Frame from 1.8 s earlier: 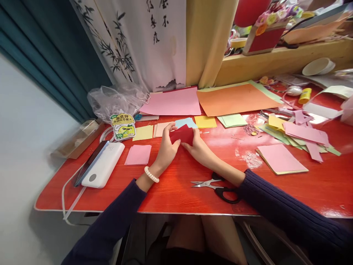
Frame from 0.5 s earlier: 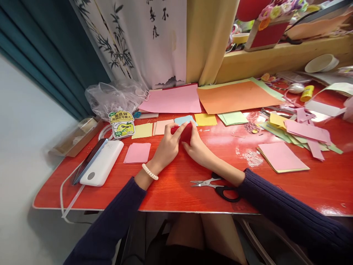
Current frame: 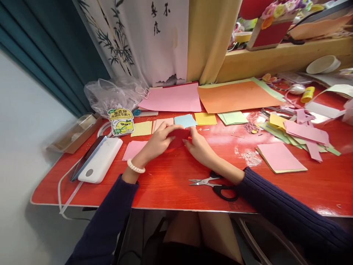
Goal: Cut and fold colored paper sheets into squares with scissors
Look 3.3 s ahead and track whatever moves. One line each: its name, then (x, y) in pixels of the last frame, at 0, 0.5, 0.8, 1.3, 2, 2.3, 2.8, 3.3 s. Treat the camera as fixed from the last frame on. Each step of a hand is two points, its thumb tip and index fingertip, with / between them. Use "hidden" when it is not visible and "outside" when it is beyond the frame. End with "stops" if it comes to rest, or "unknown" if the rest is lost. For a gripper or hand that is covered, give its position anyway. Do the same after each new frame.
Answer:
stack of red paper squares: (180, 136) (165, 148) stops
large pink paper sheet: (172, 99) (172, 99) (172, 99) (172, 99) (179, 93) (177, 89) stops
left hand: (173, 135)/(185, 126) (163, 145)/(170, 137) (164, 141)/(162, 133) (171, 110)/(175, 104) (174, 104)/(176, 106) (171, 97)/(167, 99) (173, 95)/(166, 97) (173, 88)/(170, 93)
right hand: (184, 139)/(182, 131) (181, 143)/(176, 134) (179, 148)/(174, 137) (180, 146)/(174, 139) (179, 147)/(173, 143) stops

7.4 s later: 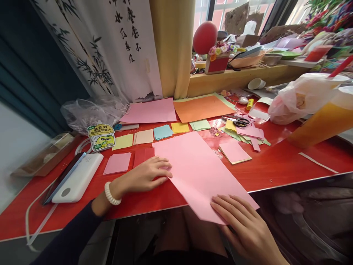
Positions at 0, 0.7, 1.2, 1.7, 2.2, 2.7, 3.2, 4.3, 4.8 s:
large pink paper sheet: (199, 174) (202, 158) (200, 156) (195, 154) (196, 153) stops
left hand: (166, 178)/(172, 178) (175, 154)/(171, 160) (178, 154)/(174, 157) (215, 184)/(218, 165) (215, 184)/(216, 165) (214, 181)/(214, 163) (213, 179)/(214, 164) (213, 179)/(215, 164) (225, 189)/(222, 170)
right hand: (223, 216)/(211, 205) (232, 200)/(229, 184) (240, 191)/(232, 177) (239, 198)/(233, 180) (238, 198)/(232, 182) (250, 201)/(234, 184) (247, 202)/(231, 186) (238, 199)/(231, 185) (237, 199)/(230, 184)

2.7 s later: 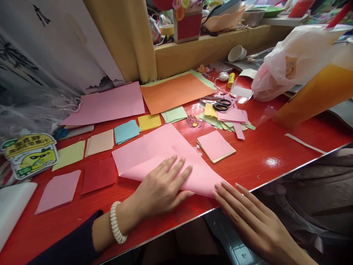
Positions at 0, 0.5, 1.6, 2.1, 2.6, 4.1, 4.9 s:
left hand: (191, 194)/(191, 168) (190, 191)/(191, 168) (190, 191)/(192, 168) (205, 205)/(201, 176) (208, 228)/(206, 193) (156, 213)/(160, 187) (139, 205)/(145, 184)
right hand: (235, 217)/(215, 197) (232, 217)/(212, 197) (222, 211)/(212, 196) (220, 215)/(211, 197) (221, 215)/(210, 197) (233, 212)/(214, 195) (248, 214)/(231, 202)

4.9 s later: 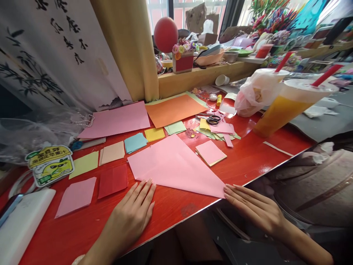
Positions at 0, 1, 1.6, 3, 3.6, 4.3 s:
large pink paper sheet: (172, 166) (176, 168) (175, 173) (181, 198) (179, 195) (177, 201)
left hand: (152, 202)/(156, 185) (148, 204)/(156, 189) (206, 231)/(204, 207) (160, 193)/(146, 187) (158, 207)/(151, 188) (154, 244)/(163, 221)
right hand: (241, 206)/(227, 195) (257, 192)/(237, 213) (223, 217)/(226, 238) unknown

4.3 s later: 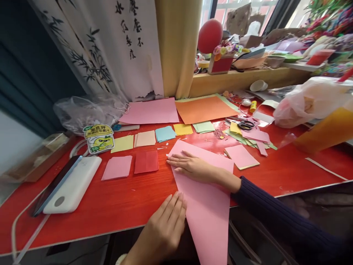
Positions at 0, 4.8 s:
large pink paper sheet: (204, 191) (181, 196)
black-handled scissors: (242, 124) (266, 115)
left hand: (180, 222)/(190, 205) (180, 214)/(191, 255)
right hand: (178, 171)/(166, 163) (264, 121)/(265, 108)

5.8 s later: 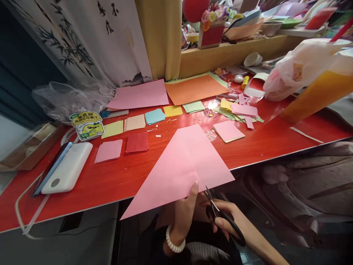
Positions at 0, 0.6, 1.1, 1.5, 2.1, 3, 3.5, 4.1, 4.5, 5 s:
large pink paper sheet: (181, 169) (183, 169) (183, 169) (182, 170) (183, 171) (186, 172) (186, 173) (188, 175) (190, 177) (189, 178)
left hand: (196, 182)/(200, 189) (199, 185)/(205, 192) (199, 185)/(204, 199) (198, 186)/(202, 198) (201, 188)/(205, 205) (205, 191)/(208, 211) (204, 191)/(208, 207) (208, 192)/(213, 217) (208, 194)/(219, 219) (211, 197)/(213, 219)
right hand: (211, 219)/(209, 222) (209, 215)/(208, 224) (205, 216)/(202, 218) (203, 215)/(205, 222) (204, 216)/(216, 230) (206, 214)/(221, 233) (205, 212)/(219, 232) stops

